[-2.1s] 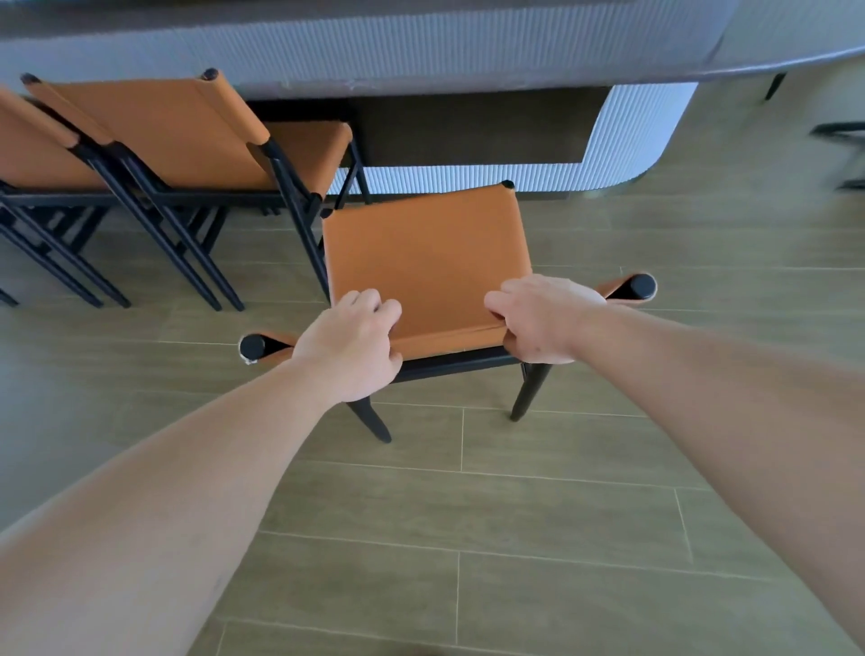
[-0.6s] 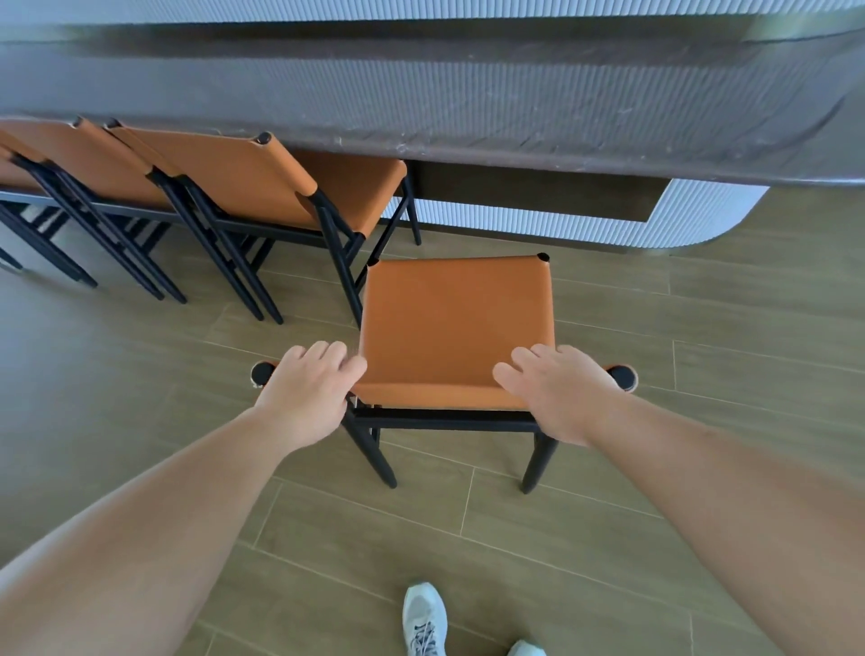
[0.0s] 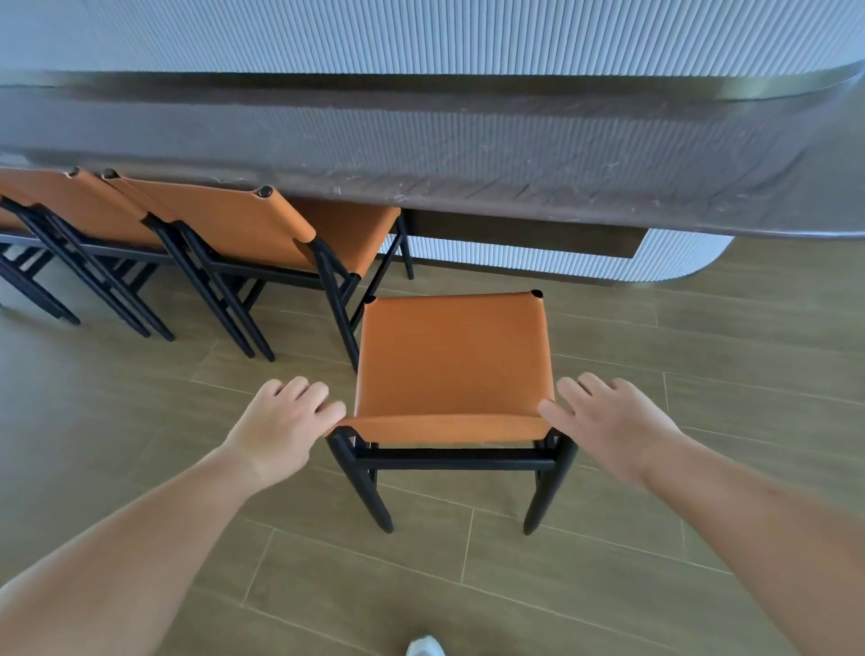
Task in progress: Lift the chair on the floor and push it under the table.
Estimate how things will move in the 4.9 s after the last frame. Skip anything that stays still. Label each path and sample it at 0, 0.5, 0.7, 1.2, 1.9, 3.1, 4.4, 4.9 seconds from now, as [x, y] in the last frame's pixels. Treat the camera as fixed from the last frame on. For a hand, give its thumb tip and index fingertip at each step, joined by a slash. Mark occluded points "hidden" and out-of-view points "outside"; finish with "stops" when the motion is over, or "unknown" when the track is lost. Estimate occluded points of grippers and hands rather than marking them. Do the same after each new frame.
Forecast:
orange leather chair with black frame: [454, 395] [436, 329] [437, 304] [449, 231] [414, 208] [429, 199] [409, 196] [400, 191]
left hand: [274, 436]/[315, 421] [293, 328]/[320, 300] [304, 289]/[326, 264] [330, 218]/[332, 182] [305, 182]/[312, 151] [334, 183]/[337, 154] [324, 171]/[328, 148] [318, 170]/[320, 147]
right hand: [618, 433]/[557, 405] [576, 313]/[551, 288] [570, 281]/[548, 250] [559, 185]/[533, 165] [525, 204]/[505, 185] [538, 180]/[520, 168] [518, 224]/[497, 201] [506, 207]/[486, 188]

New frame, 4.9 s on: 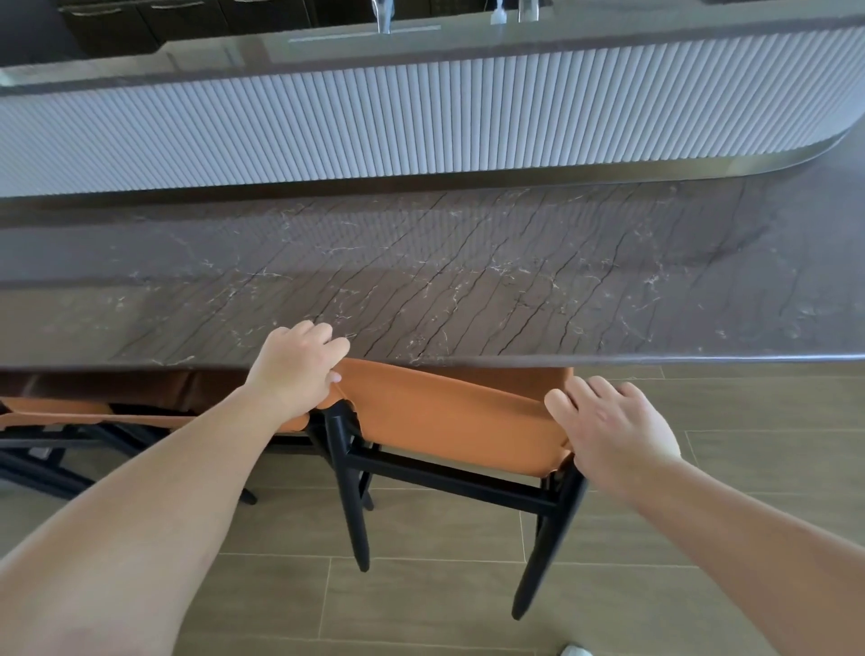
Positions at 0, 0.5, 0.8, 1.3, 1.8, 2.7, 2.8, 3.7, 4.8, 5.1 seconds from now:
orange leather chair with black frame: [453, 426] [512, 425] [543, 425] [536, 432] [507, 429] [491, 422] [492, 423] [535, 409] outside outside
left hand: [318, 387]/[319, 365] [387, 450]/[394, 436] [418, 450]/[428, 436] [390, 450]/[408, 438] [371, 452]/[394, 438] [356, 433]/[375, 416] [354, 435]/[373, 420] [418, 422]/[414, 411] [806, 433]/[843, 419] outside
right hand: [612, 446]/[579, 420] [669, 387]/[644, 375] [697, 405]/[670, 385] [694, 447]/[663, 435] [663, 465]/[635, 453] [642, 458]/[615, 444] [642, 460]/[615, 446] [653, 424]/[630, 410] outside outside

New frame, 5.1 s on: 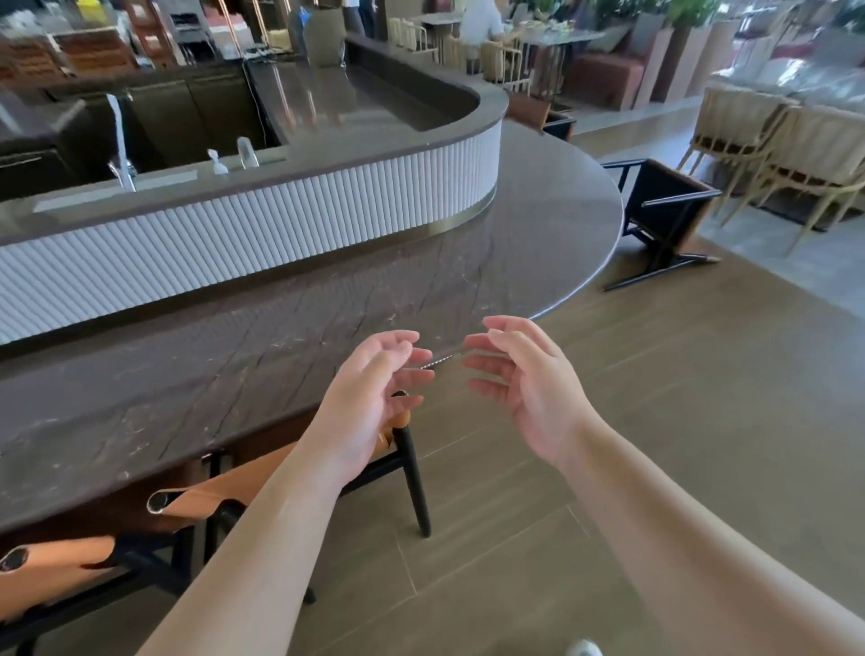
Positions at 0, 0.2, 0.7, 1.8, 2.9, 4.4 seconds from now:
left hand: [402, 349]/[423, 338] [516, 313]/[533, 305] [833, 230]/[837, 230] outside outside outside
right hand: [492, 336]/[480, 323] [599, 310]/[584, 295] outside outside outside outside

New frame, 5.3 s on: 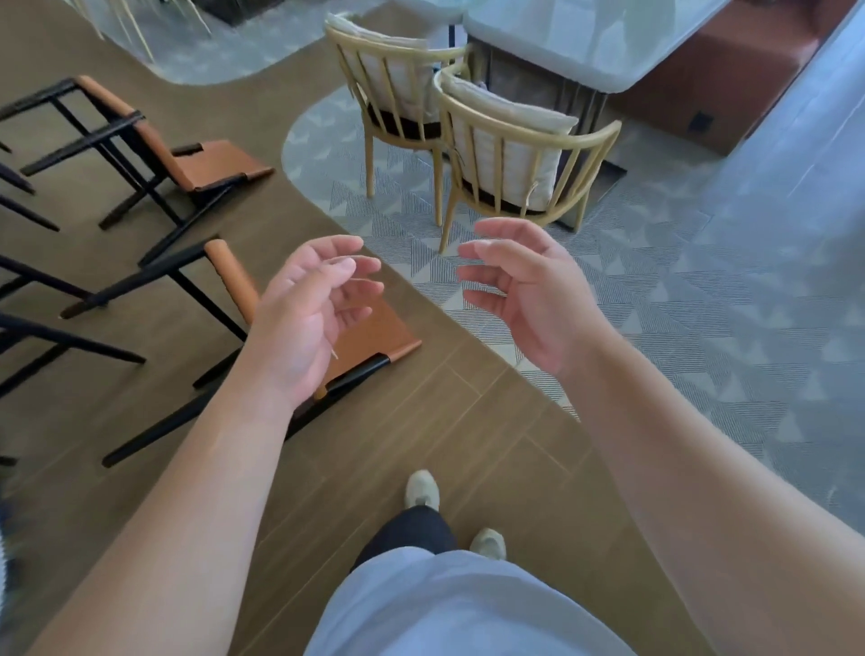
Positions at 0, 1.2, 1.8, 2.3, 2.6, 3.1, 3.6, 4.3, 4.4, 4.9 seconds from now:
left hand: [348, 265]/[362, 243] [261, 48]/[265, 37] outside [219, 32]/[210, 28] [160, 56]/[149, 49] [130, 105]/[117, 103] [138, 101]/[130, 111] [288, 227]/[280, 226] [302, 246]/[294, 245] [359, 305]/[358, 312]
right hand: [474, 247]/[473, 227] [323, 14]/[320, 14] outside [239, 9]/[227, 8] [184, 22]/[171, 24] [124, 70]/[110, 79] [128, 107]/[121, 115] [269, 213]/[265, 218] [286, 238]/[282, 243] [350, 300]/[349, 305]

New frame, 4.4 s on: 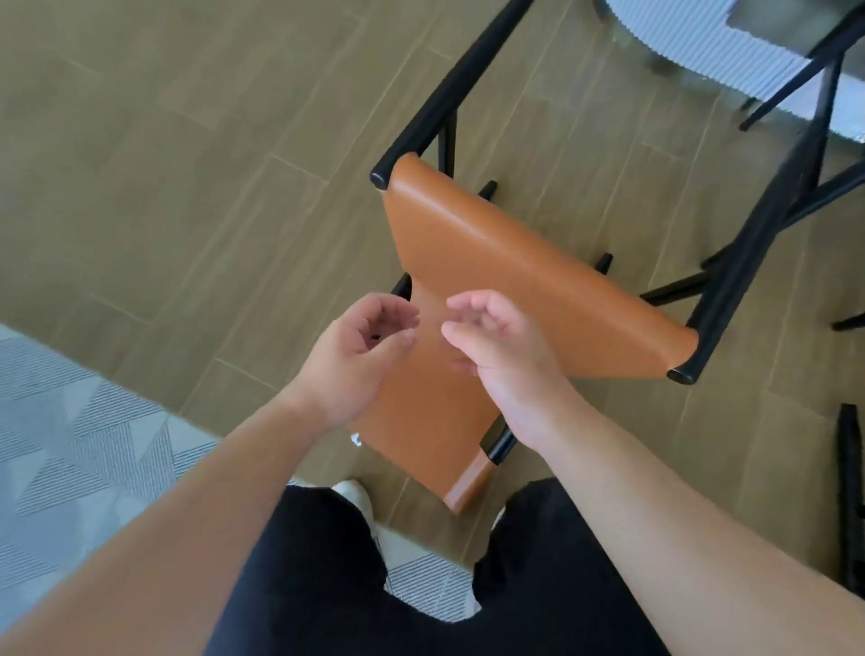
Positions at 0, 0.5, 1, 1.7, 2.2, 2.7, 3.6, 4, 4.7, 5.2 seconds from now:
orange leather chair with black frame: [487, 277] [487, 277] [496, 317] [494, 323] [485, 321] [478, 329] [489, 318] [519, 283] [590, 189] [635, 116]
left hand: [406, 334]/[415, 318] [394, 402]/[394, 390] [384, 464]/[397, 425] [380, 444]/[399, 428] [380, 445]/[401, 426] [379, 445]/[401, 426] [380, 446]/[405, 421] [393, 426]/[424, 397] [473, 279]/[494, 262] [545, 130]/[581, 128]
right hand: [444, 327]/[443, 306] [409, 403]/[409, 393] [413, 471]/[413, 437] [410, 495]/[412, 444] [404, 477]/[404, 433] [405, 478]/[398, 436] [415, 483]/[399, 439] [438, 471]/[420, 420] [569, 347]/[550, 305] [690, 216]/[661, 185]

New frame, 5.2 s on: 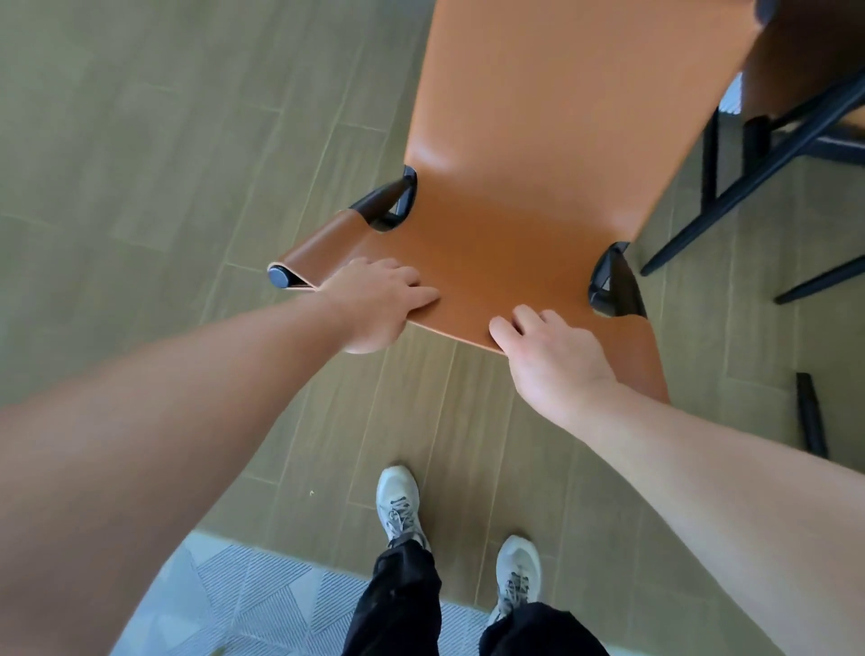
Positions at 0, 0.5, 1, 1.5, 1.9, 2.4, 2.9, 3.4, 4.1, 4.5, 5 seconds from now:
orange leather chair with black frame: [520, 196] [539, 93] [575, 33] outside outside outside outside outside outside outside outside
left hand: [405, 307]/[439, 289] [433, 201]/[451, 192] [458, 134]/[472, 126] [501, 28]/[503, 30] outside outside outside outside outside outside outside
right hand: [535, 359]/[508, 333] [559, 245]/[562, 235] [590, 179]/[592, 169] [628, 64]/[642, 44] [649, 21]/outside outside outside outside outside outside outside

